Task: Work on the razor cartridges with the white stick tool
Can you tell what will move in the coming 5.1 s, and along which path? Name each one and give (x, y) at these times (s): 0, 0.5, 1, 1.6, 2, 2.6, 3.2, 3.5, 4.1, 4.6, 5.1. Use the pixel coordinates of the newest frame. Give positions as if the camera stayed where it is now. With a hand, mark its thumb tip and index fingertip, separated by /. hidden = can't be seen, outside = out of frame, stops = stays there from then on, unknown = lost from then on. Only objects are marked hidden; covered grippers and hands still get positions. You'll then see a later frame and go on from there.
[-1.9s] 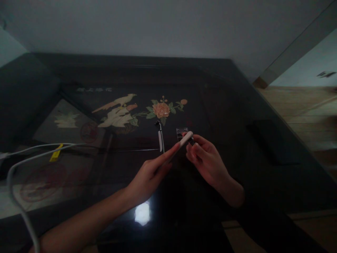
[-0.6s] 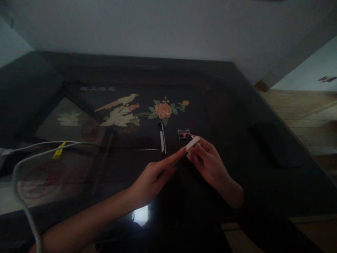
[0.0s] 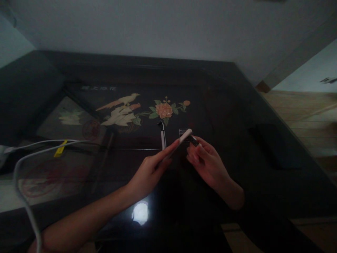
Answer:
white stick tool: (177, 143) (185, 151) (180, 146) (182, 148) (183, 148) (179, 144) (186, 150) (182, 147) (180, 145) (186, 151) (177, 143)
left hand: (171, 160)/(178, 141) (175, 168)/(185, 147) (172, 162)/(181, 142) (174, 167)/(183, 146) (173, 166)/(183, 146) (171, 162)/(179, 141) (174, 168)/(184, 148) (172, 164)/(181, 144) (172, 163)/(179, 142) (173, 169)/(185, 149) (170, 160)/(178, 141)

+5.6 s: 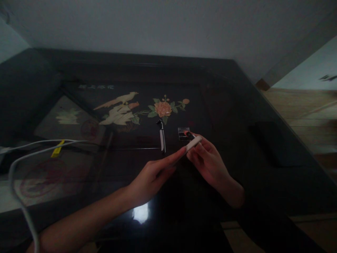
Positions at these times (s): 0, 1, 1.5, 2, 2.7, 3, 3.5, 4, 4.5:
white stick tool: (185, 150) (180, 145) (186, 150) (178, 142) (185, 149) (177, 142) (182, 147) (181, 146) (179, 144)
left hand: (173, 169)/(184, 147) (171, 163)/(179, 142) (172, 168)/(184, 148) (169, 160)/(177, 140) (172, 167)/(183, 146) (170, 160)/(177, 140) (172, 166)/(182, 146) (171, 163)/(181, 143) (170, 163)/(179, 142)

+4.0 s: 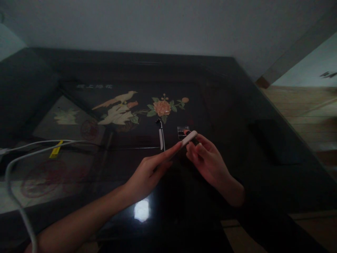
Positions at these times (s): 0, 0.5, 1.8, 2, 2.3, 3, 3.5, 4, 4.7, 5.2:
white stick tool: (181, 145) (179, 143) (179, 144) (185, 149) (186, 149) (179, 143) (184, 148) (176, 141) (184, 149) (176, 141)

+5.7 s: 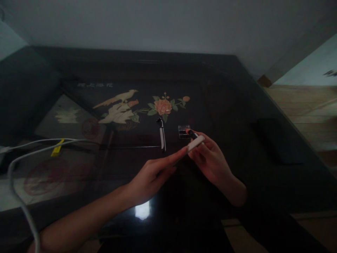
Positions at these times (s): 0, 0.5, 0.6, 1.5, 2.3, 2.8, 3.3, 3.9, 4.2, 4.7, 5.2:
white stick tool: (187, 149) (180, 142) (177, 139) (183, 146) (187, 149) (179, 141) (182, 144) (182, 144) (179, 141) (187, 149) (178, 140)
left hand: (173, 168)/(185, 146) (171, 161)/(180, 140) (169, 158)/(178, 138) (173, 165)/(184, 143) (173, 169)/(185, 147) (170, 161)/(179, 140) (172, 164)/(182, 142) (172, 162)/(180, 141) (170, 161)/(179, 139) (173, 169)/(185, 147) (170, 159)/(178, 138)

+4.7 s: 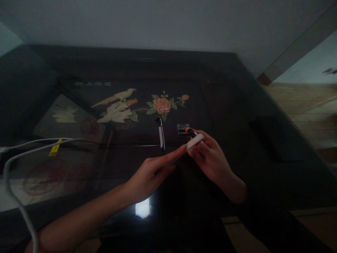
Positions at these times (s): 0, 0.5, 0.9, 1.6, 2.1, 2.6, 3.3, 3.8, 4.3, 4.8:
white stick tool: (186, 148) (177, 139) (182, 144) (177, 139) (181, 142) (182, 143) (164, 129) (143, 120) (142, 126) (142, 125)
left hand: (172, 167)/(184, 145) (169, 158)/(176, 136) (171, 165)/(182, 142) (169, 158)/(177, 138) (171, 163)/(180, 141) (172, 163)/(182, 142) (162, 146)/(162, 125) (143, 126)/(144, 127) (142, 126)/(145, 126) (147, 131)/(151, 122)
right hand: (194, 142)/(188, 131) (195, 143)/(190, 135) (193, 142)/(189, 132) (196, 143)/(190, 134) (193, 143)/(189, 132) (193, 141)/(188, 130) (197, 134)/(190, 128) (193, 137)/(189, 130) (192, 140)/(187, 131) (184, 145)/(181, 134)

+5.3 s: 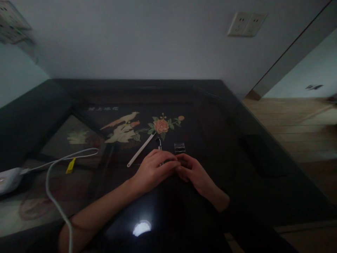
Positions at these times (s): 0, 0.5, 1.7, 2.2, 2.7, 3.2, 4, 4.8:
left hand: (176, 166)/(179, 163) (174, 166)/(176, 163) (173, 162)/(179, 156) (172, 163)/(179, 155) (172, 163)/(179, 155) (172, 163)/(180, 156) (172, 163)/(180, 156) (170, 160)/(174, 151)
right hand: (173, 167)/(173, 162) (174, 166)/(172, 164) (183, 142)/(184, 145) (182, 144)/(182, 146) (181, 147)/(180, 148) (180, 148)/(179, 149) (180, 149)/(180, 149) (175, 157)/(177, 157)

